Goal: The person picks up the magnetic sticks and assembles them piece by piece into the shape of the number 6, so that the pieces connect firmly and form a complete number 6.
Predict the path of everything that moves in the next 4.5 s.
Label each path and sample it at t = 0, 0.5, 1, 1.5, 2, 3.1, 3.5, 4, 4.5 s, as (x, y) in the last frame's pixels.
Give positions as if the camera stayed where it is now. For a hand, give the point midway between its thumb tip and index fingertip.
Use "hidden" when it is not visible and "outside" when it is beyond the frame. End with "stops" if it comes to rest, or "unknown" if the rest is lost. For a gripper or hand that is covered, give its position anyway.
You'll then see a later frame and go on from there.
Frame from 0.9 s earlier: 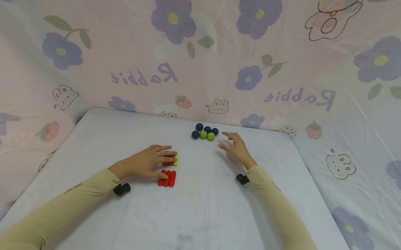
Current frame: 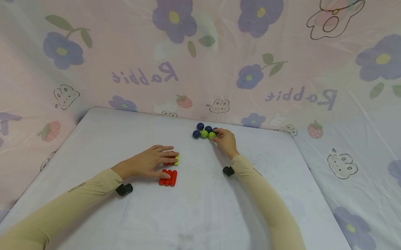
lime green ball: (212, 136) (212, 137) (212, 137) (215, 142) (219, 146) stops
lime green stick: (177, 160) (177, 159) (178, 159) (182, 159) (189, 157) (194, 157) (194, 156) (195, 155) (199, 152)
left hand: (175, 170) (175, 169) (175, 169) (180, 169) (188, 167) (195, 165) (196, 157) (197, 157) (202, 154)
right hand: (214, 135) (214, 135) (214, 137) (217, 142) (222, 146) (223, 149) stops

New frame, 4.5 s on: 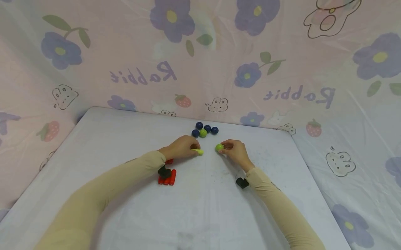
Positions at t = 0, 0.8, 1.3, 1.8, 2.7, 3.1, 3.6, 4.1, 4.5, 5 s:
lime green stick: (197, 151) (208, 146) stops
left hand: (201, 153) (212, 147) (214, 148) (211, 143) (206, 133) (206, 132) (206, 132) (206, 133) (207, 132) (204, 136)

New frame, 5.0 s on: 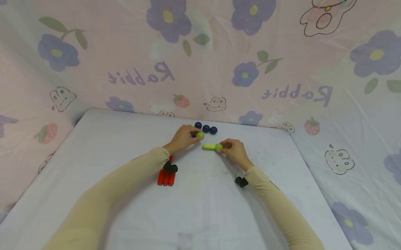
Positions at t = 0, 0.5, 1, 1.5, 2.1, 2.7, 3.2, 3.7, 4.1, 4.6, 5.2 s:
lime green ball: (200, 136) (196, 144) (199, 145) stops
red stick: hidden hidden hidden hidden (169, 158) (169, 158) (170, 157) (170, 157) (172, 156) (176, 154) (184, 153)
left hand: (203, 136) (199, 143) (200, 145) (200, 146) (188, 143) (173, 153) (172, 157) (173, 157) (174, 155) (180, 153) (187, 152)

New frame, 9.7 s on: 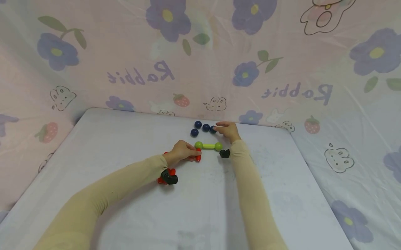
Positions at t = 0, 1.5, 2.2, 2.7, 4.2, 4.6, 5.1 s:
dark blue ball: (213, 129) (213, 128) (206, 137) (202, 158) (198, 164) stops
right hand: (217, 126) (216, 127) (209, 136) (205, 157) (201, 164) stops

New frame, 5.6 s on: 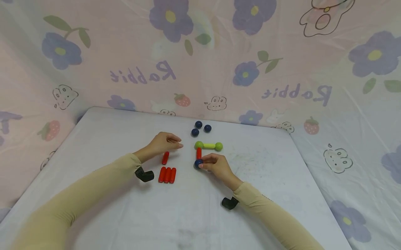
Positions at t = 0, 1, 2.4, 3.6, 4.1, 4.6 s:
red stick: (165, 158) (165, 158) (165, 158) (167, 157) (189, 169) (197, 177)
left hand: (182, 144) (166, 155) (167, 156) (170, 156) (191, 168) (199, 177)

